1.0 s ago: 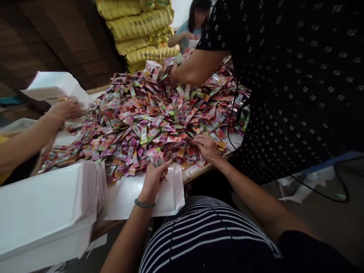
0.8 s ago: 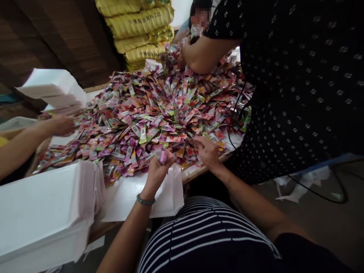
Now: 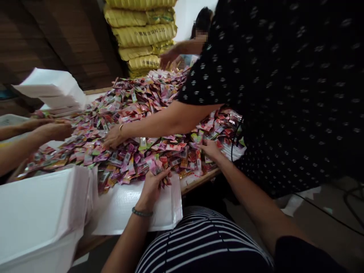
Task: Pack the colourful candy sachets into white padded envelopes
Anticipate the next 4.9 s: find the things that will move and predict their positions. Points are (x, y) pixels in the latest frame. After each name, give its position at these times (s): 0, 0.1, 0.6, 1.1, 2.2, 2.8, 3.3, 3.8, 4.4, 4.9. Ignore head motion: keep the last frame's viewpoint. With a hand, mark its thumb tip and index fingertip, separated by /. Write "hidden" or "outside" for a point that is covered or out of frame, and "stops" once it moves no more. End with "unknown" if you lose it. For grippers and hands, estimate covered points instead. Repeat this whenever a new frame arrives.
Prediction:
bunch of colourful candy sachets: (158, 167) (159, 166) (171, 169) (165, 167) (166, 173) (165, 173) (171, 171) (183, 168) (186, 178) (162, 186)
left hand: (172, 168)/(168, 172) (172, 168)/(169, 171) (182, 165)/(179, 169) (181, 172)/(176, 166) (175, 174)/(173, 173) (177, 172)/(173, 169) (182, 171)/(179, 174) (198, 192)/(183, 167) (152, 216)/(156, 200) (154, 207)/(153, 179)

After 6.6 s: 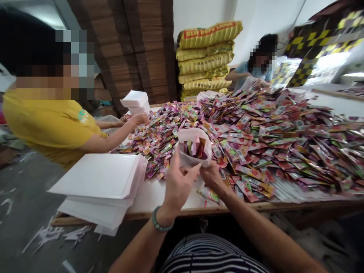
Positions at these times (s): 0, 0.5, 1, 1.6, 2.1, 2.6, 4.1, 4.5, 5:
white padded envelope: (195, 150) (195, 174) (202, 172) (211, 200) (218, 203) (210, 197) (212, 195) (214, 199) (215, 208)
bunch of colourful candy sachets: (195, 148) (198, 161) (200, 175) hidden hidden hidden hidden hidden hidden
left hand: (197, 168)/(172, 146) (197, 187)/(193, 172) (199, 196)/(197, 178) (212, 197)/(207, 186) (219, 203)/(214, 192) (208, 189)/(204, 180) (203, 178)/(199, 171) (200, 178)/(201, 177) (191, 184)/(199, 182)
right hand: (192, 165)/(192, 160) (202, 179)/(199, 166) (206, 182)/(203, 173) (217, 175)/(220, 161) (206, 199)/(213, 202) (204, 185)/(208, 185) (214, 178)/(213, 174) (225, 181)/(220, 181) (235, 210)/(223, 197)

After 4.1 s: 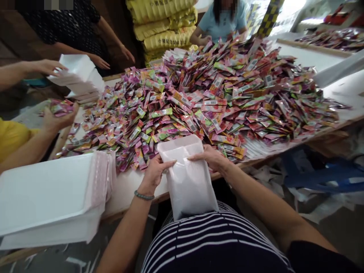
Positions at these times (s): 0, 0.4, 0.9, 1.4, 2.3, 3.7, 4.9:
white padded envelope: (188, 179) (191, 184) (193, 188) (190, 195) (189, 192) hidden hidden
left hand: (176, 163)/(173, 155) (174, 163)/(175, 162) (168, 169)/(175, 165) (176, 183)/(169, 183) (169, 185)/(164, 190) (172, 166)/(169, 162) (142, 167)/(137, 165)
right hand: (189, 160)/(187, 154) (200, 159)/(196, 160) (212, 182)/(200, 172) (178, 184)/(172, 173) (174, 196)/(169, 183) (342, 8)/(321, 20) (174, 167)/(173, 168)

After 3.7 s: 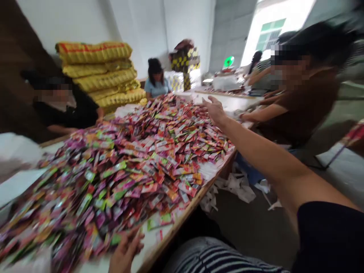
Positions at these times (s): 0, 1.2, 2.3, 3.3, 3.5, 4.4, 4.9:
bunch of colourful candy sachets: hidden (102, 242) outside outside (100, 261) (100, 269) outside
left hand: (140, 233)/(139, 228) (103, 255)/(97, 254) outside outside (110, 269)/(100, 268) (114, 267)/outside (108, 272)/outside
right hand: (202, 96)/(198, 100) (147, 230)/(148, 231) (125, 251)/(131, 247) (126, 252)/(133, 255) (141, 245)/(151, 251) (128, 243)/(128, 236) (113, 270)/outside

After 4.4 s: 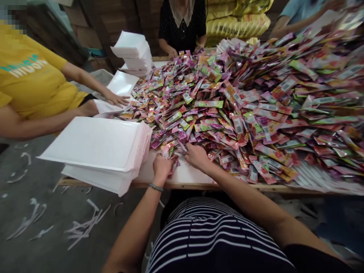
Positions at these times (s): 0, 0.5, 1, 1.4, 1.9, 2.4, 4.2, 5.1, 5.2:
white padded envelope: (97, 143) (97, 143) (97, 143) (97, 143) (97, 143) (128, 139) (208, 141) (172, 171) (172, 172)
bunch of colourful candy sachets: (167, 152) (167, 154) (185, 154) (192, 147) (194, 148) (217, 156) (219, 121) hidden hidden
left hand: (174, 158)/(167, 156) (172, 157)/(168, 160) (190, 162)/(190, 163) (204, 170)/(184, 144) (166, 157)/(161, 145) (145, 154)/(149, 153) (201, 123)/(202, 114) (197, 180)/(200, 170) (207, 181)/(206, 172)
right hand: (188, 153)/(188, 150) (174, 158)/(176, 163) (176, 168)/(178, 153) (182, 165)/(180, 149) (185, 161)/(187, 155) (204, 165)/(202, 151) (241, 145)/(231, 120) (214, 189)/(216, 191) (220, 181)/(220, 182)

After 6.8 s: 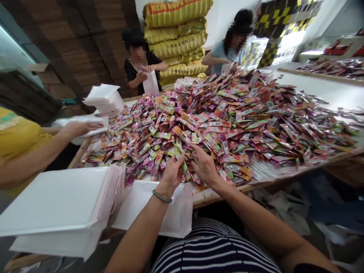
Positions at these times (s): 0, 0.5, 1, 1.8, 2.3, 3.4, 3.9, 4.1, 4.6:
bunch of colourful candy sachets: (176, 153) (176, 157) (170, 158) (164, 139) (166, 138) (172, 162) (177, 167) (179, 161) (198, 170)
left hand: (188, 154)/(184, 152) (186, 156)/(183, 154) (180, 158)/(177, 154) (174, 145)/(168, 142) (181, 140)/(175, 141) (186, 156)/(182, 157) (192, 163)/(187, 160) unknown
right hand: (193, 160)/(190, 145) (185, 148)/(184, 142) (181, 150)/(183, 138) (190, 132)/(186, 131) (175, 135)/(183, 138) (214, 140)/(216, 140) (198, 157)/(198, 154) (183, 159)/(182, 156) (189, 179)/(192, 170)

